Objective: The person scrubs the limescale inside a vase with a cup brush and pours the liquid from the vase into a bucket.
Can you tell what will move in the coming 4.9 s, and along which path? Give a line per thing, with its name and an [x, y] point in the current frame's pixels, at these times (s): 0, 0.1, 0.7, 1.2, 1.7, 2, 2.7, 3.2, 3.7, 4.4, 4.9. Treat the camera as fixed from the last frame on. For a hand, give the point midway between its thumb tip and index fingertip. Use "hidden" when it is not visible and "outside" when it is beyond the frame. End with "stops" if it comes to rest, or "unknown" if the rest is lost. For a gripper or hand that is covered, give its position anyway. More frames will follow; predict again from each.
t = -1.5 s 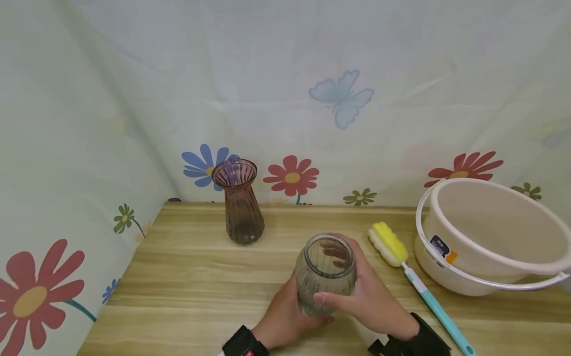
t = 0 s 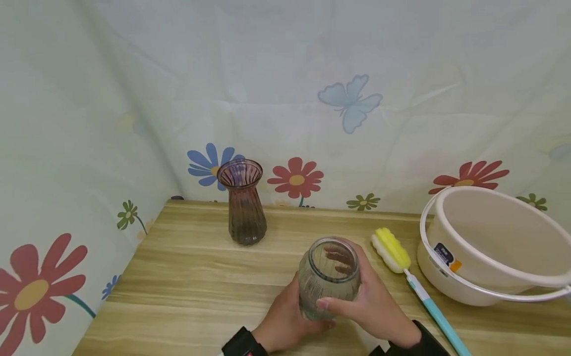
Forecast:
clear ribbed glass vase: [328, 278] [328, 277] [326, 276] [328, 272] [357, 254] [375, 241] [405, 227] [421, 222] [436, 217] [441, 212] [445, 211]
left hand: [329, 288] [329, 288] [325, 286] [327, 283] [335, 276] [342, 264] [355, 248] [369, 235] [379, 222] [386, 202] [390, 201]
right hand: [329, 264] [329, 265] [331, 269] [334, 263] [366, 241] [391, 231] [423, 216] [444, 208] [462, 204] [465, 206] [466, 206]

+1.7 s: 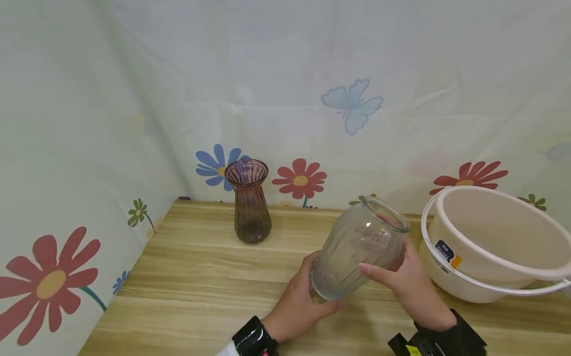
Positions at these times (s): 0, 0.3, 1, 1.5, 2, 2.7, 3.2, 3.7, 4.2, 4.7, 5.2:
clear ribbed glass vase: [360, 249] [377, 237] [406, 222] [421, 217] [435, 212] [440, 207] [444, 205] [443, 203] [443, 203] [444, 204] [440, 207]
left hand: [339, 272] [346, 259] [358, 243] [371, 230] [380, 217] [387, 197] [391, 196] [388, 196] [389, 196] [390, 199] [383, 202]
right hand: [369, 236] [393, 227] [423, 211] [443, 204] [460, 199] [464, 202] [464, 202] [461, 205] [462, 206] [464, 201] [460, 201]

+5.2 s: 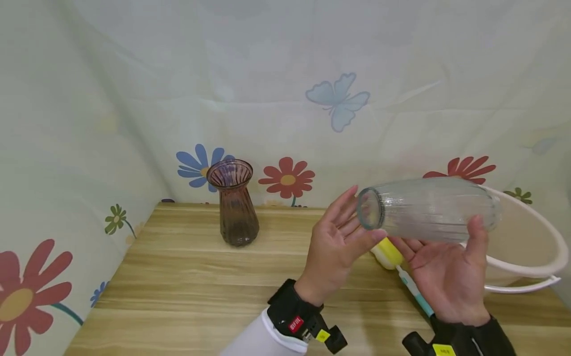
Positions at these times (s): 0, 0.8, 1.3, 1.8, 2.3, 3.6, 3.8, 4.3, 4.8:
clear ribbed glass vase: [428, 210] [372, 232] [338, 240] [305, 241] [288, 234] [201, 236] [191, 237] [184, 239] [181, 240]
left hand: [370, 206] [336, 254] [323, 265] [304, 258] [292, 245] [215, 234] [207, 235] [197, 235] [192, 238]
right hand: [449, 202] [390, 218] [348, 226] [312, 232] [296, 232] [246, 251] [238, 256] unknown

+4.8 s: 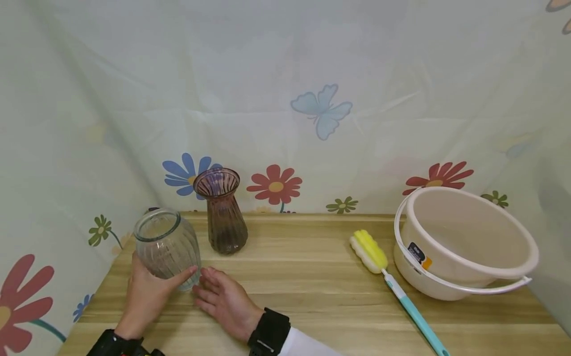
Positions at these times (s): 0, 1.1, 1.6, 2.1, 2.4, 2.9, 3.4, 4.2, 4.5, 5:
left hand: [179, 247] [174, 247] [158, 255] [180, 266] [222, 260] [228, 231] [224, 219] [227, 209] [233, 209] [235, 210]
right hand: [212, 267] [217, 265] [234, 257] [244, 251] [249, 246] [250, 240] stops

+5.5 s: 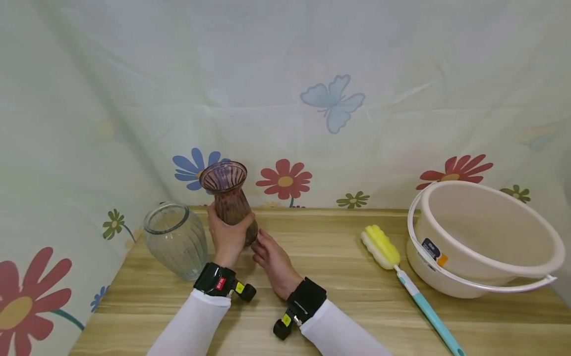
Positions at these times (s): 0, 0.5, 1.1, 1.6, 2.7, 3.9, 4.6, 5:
purple flared glass vase: [231, 205] [246, 207] [271, 215] [287, 226] [312, 257] [321, 282] [322, 283] [326, 285]
left hand: [243, 204] [256, 207] [280, 218] [296, 227] [319, 254] [328, 276] [328, 278] [331, 281]
right hand: [264, 231] [272, 228] [288, 226] [303, 232] [327, 264] [339, 290] stops

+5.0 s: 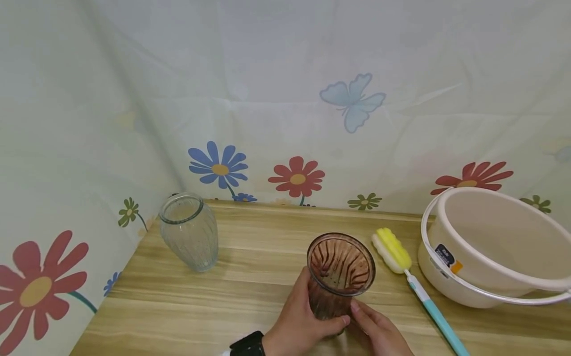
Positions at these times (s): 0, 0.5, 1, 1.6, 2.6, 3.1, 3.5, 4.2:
yellow sponge cup brush with teal handle: [418, 289] [418, 289] [418, 289] [418, 289] [418, 289] [420, 289] [421, 288] [415, 271]
right hand: [350, 294] [355, 278] [368, 272] [411, 278] [426, 310] unknown

